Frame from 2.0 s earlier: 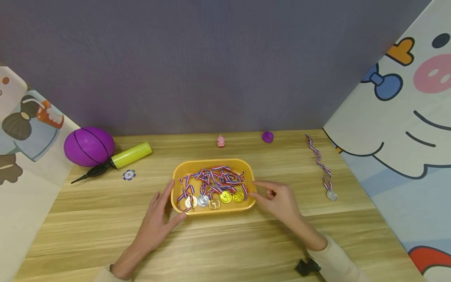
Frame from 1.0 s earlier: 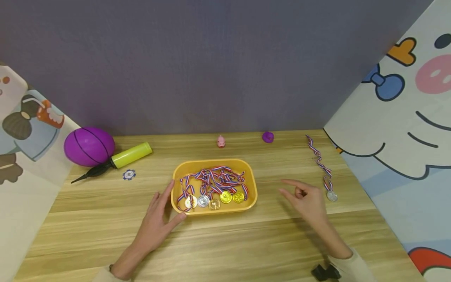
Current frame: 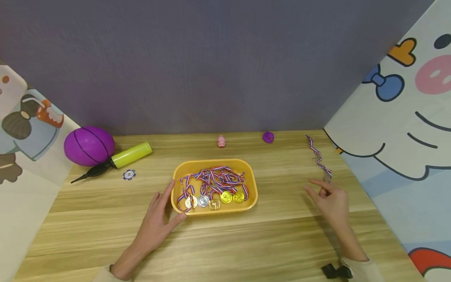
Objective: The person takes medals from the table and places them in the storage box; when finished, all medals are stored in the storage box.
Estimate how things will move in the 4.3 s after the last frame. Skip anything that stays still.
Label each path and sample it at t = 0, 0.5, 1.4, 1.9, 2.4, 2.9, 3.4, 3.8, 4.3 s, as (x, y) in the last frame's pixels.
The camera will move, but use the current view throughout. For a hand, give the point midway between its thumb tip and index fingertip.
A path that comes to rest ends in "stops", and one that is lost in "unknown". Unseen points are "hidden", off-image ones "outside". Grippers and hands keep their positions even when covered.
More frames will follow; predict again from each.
silver medal with striped ribbon: hidden hidden (333, 197) (332, 196) (330, 195) (333, 187) (334, 174) (334, 162) (323, 157)
right hand: (310, 186) (325, 187) (333, 195) (334, 197) (335, 197) (336, 186) (338, 174) (339, 162) (328, 158)

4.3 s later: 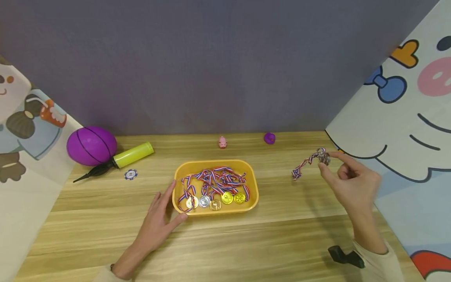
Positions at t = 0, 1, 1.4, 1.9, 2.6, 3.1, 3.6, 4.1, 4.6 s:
silver medal with striped ribbon: (324, 158) (304, 152) (294, 148) (275, 139) (274, 123) (276, 114) (262, 122) (244, 157) (244, 175)
right hand: (329, 159) (308, 154) (298, 149) (278, 139) (278, 121) (279, 113) (264, 123) (244, 158) (245, 175)

